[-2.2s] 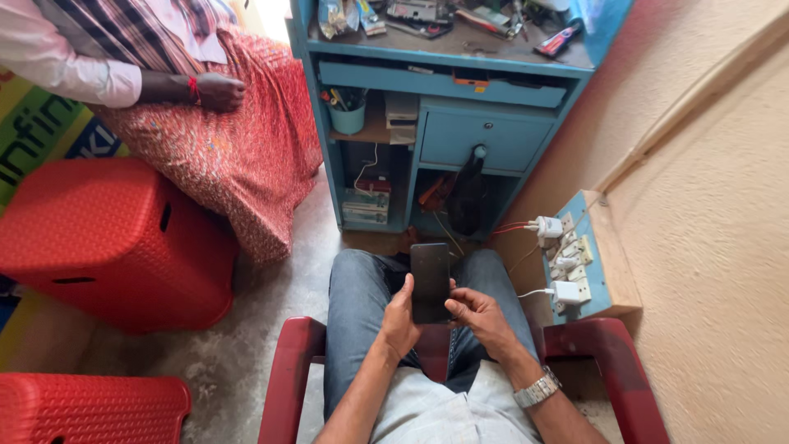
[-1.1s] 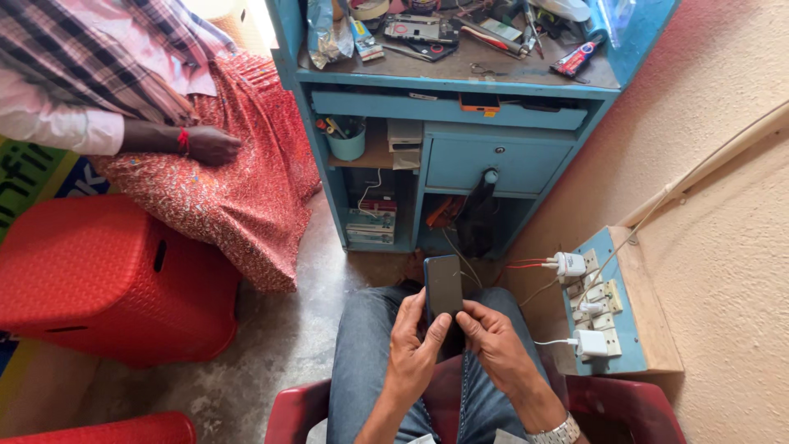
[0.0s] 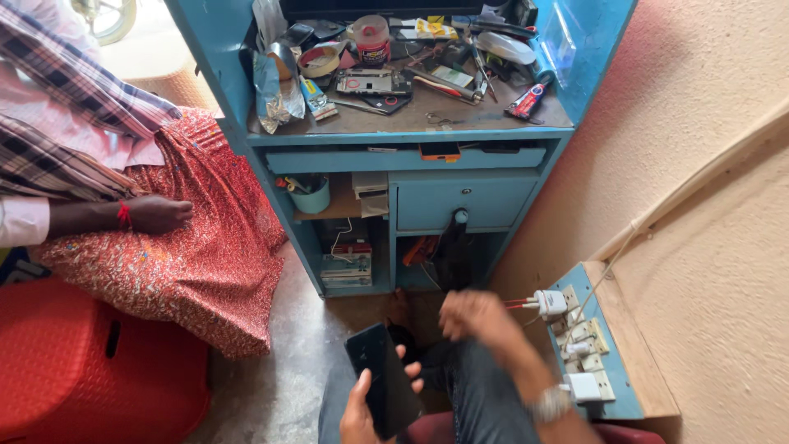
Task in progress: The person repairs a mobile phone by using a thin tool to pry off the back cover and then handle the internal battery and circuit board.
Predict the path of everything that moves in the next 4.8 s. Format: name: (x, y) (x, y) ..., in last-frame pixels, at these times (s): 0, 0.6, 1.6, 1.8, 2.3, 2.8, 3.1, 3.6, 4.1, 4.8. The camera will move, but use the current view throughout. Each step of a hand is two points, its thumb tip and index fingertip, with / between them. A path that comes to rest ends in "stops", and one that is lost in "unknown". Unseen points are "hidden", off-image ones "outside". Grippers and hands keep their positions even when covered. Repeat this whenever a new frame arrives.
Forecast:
blue smartphone: (383, 379) (395, 380) (389, 378) (398, 353) (436, 340) (436, 332) (435, 331) (433, 330) (427, 326) (422, 335)
SIM ejector pin on a string: hidden (455, 243) (439, 272) (462, 273) (461, 267) (458, 268) (458, 267) (456, 268) (452, 271) (465, 269)
left hand: (359, 375)/(384, 348) (371, 381)/(404, 368) (387, 376)/(387, 347) (405, 355)/(396, 324) (462, 341)/(424, 311) (460, 334)/(425, 308) (460, 332)/(426, 308) (461, 333)/(421, 311) (460, 332)/(407, 315) (443, 335)/(407, 312)
right hand: (453, 304)/(449, 318) (439, 231)/(439, 233) (427, 309)/(418, 318) (457, 309)/(447, 314) (461, 297)/(450, 293) (454, 305)/(455, 300) (456, 305)/(455, 300) (451, 307)/(452, 300) (446, 311)/(446, 307) (470, 299)/(474, 291)

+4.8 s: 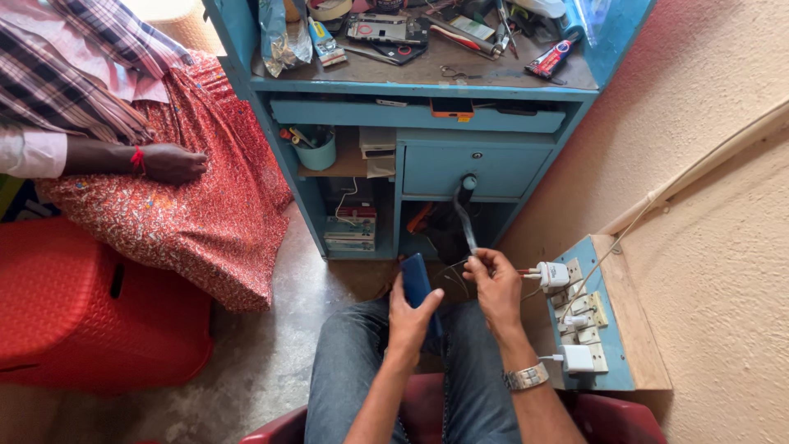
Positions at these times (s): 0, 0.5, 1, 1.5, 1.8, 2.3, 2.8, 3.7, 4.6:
blue smartphone: (419, 292) (427, 304) (424, 305) (430, 302) (427, 303) (429, 302) (436, 312) (440, 388) (460, 315)
SIM ejector pin on a string: (467, 229) (457, 224) (445, 218) hidden hidden hidden hidden hidden hidden
small SIM card tray: hidden hidden hidden hidden hidden (402, 281) (398, 289) (354, 314) (431, 65)
left hand: (440, 292)/(405, 269) (416, 289)/(427, 279) (398, 277)/(402, 279) (404, 275)/(407, 279) (401, 273)/(406, 276) (398, 272)/(406, 274) (387, 283)/(396, 288) (343, 311)/(355, 313) (433, 64)/(420, 64)
right hand: (470, 260)/(475, 253) (449, 301)/(429, 306) (440, 304)/(428, 305) (447, 300)/(435, 297) (444, 300)/(429, 293) (446, 299)/(432, 293) (454, 310)/(441, 306) (455, 387)/(443, 380) (475, 321)/(466, 309)

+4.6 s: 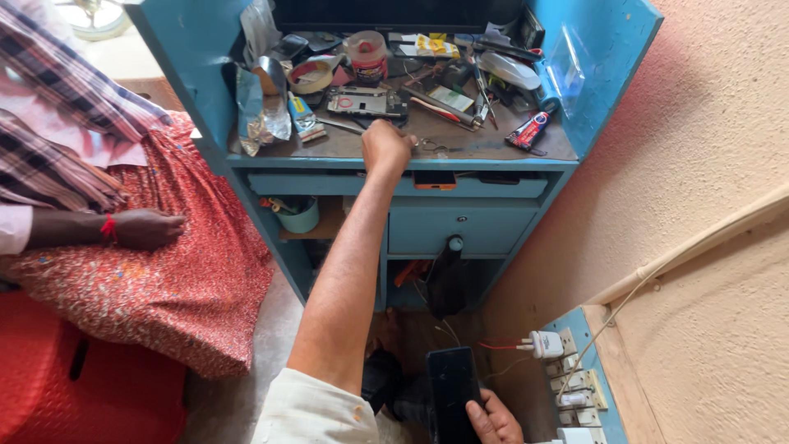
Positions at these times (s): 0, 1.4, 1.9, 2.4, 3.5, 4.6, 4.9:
blue smartphone: (454, 395) (376, 388) (389, 344) (385, 327) (382, 359) (427, 443) outside
thin metal pry tool: (485, 92) (485, 92) (485, 92) (485, 92) (532, 71) (519, 384) (513, 376)
left hand: (415, 138)/(402, 137) (369, 380)/(375, 354) (340, 343)/(320, 304) (391, 321)/(391, 300) (387, 354)/(382, 318) (395, 410)/(449, 417) (397, 411)/(448, 417)
right hand: (470, 403)/(460, 387) outside/(386, 414) (439, 331)/(423, 333) (490, 142)/(488, 147) (520, 90)/(507, 90) (469, 405)/(464, 399) (466, 403)/(463, 400)

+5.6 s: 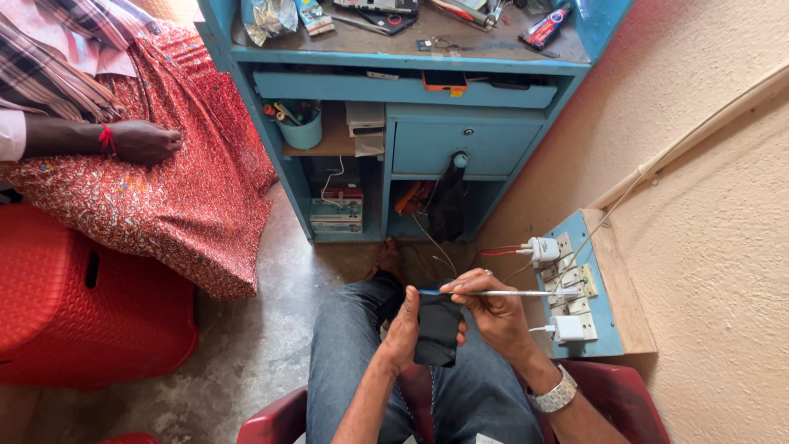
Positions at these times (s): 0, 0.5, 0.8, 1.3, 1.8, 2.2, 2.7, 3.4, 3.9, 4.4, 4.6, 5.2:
blue smartphone: (436, 328) (432, 322) (425, 320) (423, 319) (423, 309) (420, 300) (326, 318) (288, 323) (303, 320) (373, 319) (395, 320) (407, 306)
thin metal pry tool: (508, 294) (533, 279) (511, 296) (513, 305) (498, 305) (496, 293) (563, 265) (544, 284) (525, 289) (457, 318) (462, 322) (481, 319)
left hand: (404, 287)/(455, 305) (405, 282)/(456, 296) (388, 278)/(445, 293) (386, 280)/(443, 295) (388, 280)/(420, 284) (382, 268)/(416, 272) (302, 303)/(337, 282) (249, 296)/(290, 273) (259, 298)/(292, 277) (340, 285)/(368, 270) (367, 282)/(378, 274) (391, 272)/(383, 267)
right hand: (455, 299)/(455, 294) (484, 272)/(482, 267) (462, 294)/(455, 289) (454, 294)/(452, 287) (443, 294)/(443, 291) (444, 285)/(442, 282) (515, 261)/(514, 257) (502, 282)/(498, 274) (486, 291)/(483, 282) (412, 326)/(407, 318) (413, 322)/(408, 312) (424, 311)/(420, 298)

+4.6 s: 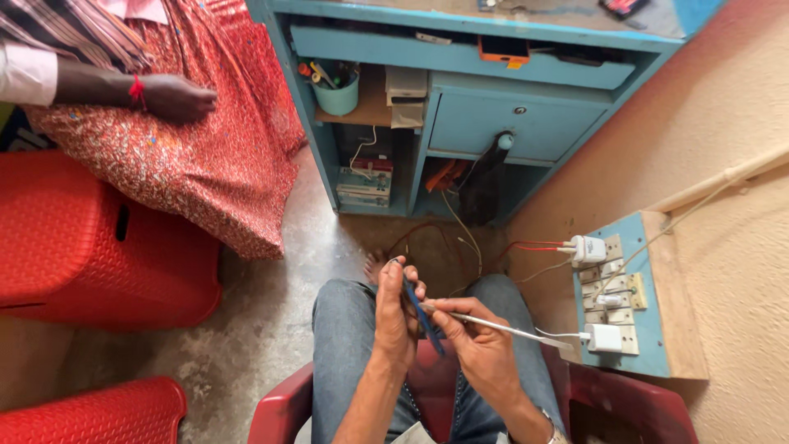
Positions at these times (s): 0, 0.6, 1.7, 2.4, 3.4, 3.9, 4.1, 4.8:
blue smartphone: (419, 311) (433, 297) (441, 301) (421, 300) (426, 275) (430, 281) (432, 279) (326, 291)
thin metal pry tool: (498, 327) (518, 322) (525, 343) (488, 368) (538, 370) (520, 381) (537, 378) (577, 295)
dark blue phone cover fragment: hidden hidden hidden hidden hidden (466, 297) (439, 287) (400, 272)
left hand: (391, 268)/(403, 259) (418, 259)/(409, 252) (463, 320)/(413, 241) (417, 303)/(403, 272) (438, 270)/(409, 237) (445, 279)/(407, 245) (441, 278)/(418, 240) (283, 268)/(333, 237)
right hand: (439, 317)/(435, 305) (453, 308)/(450, 292) (486, 308)/(445, 303) (442, 345)/(440, 321) (479, 332)/(477, 318) (473, 334)/(476, 323) (481, 332)/(483, 321) (564, 274)/(534, 274)

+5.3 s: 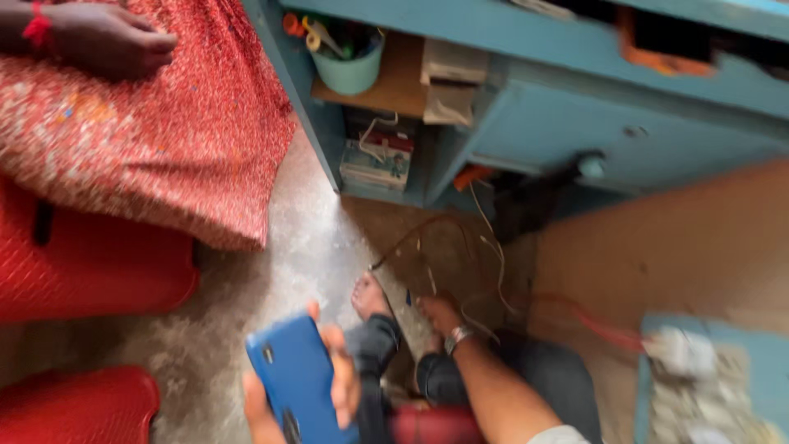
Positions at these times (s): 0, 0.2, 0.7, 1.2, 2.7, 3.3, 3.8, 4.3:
blue smartphone: (300, 382) (311, 372) (328, 356) (337, 346) (478, 388) (500, 419) (499, 439) outside
thin metal pry tool: (432, 281) (427, 296) (412, 304) (406, 280) outside outside outside outside
left hand: (236, 362)/(302, 302) (166, 125)/(203, 128) (165, 48)/(179, 58) (343, 330)/(364, 317) (510, 429)/(448, 336) outside/(468, 348) outside/(464, 359) outside/(440, 386)
right hand: (413, 289)/(409, 294) (407, 303)/(411, 309) (413, 309)/(420, 309) (387, 294)/(388, 300) outside/(533, 425) outside outside outside

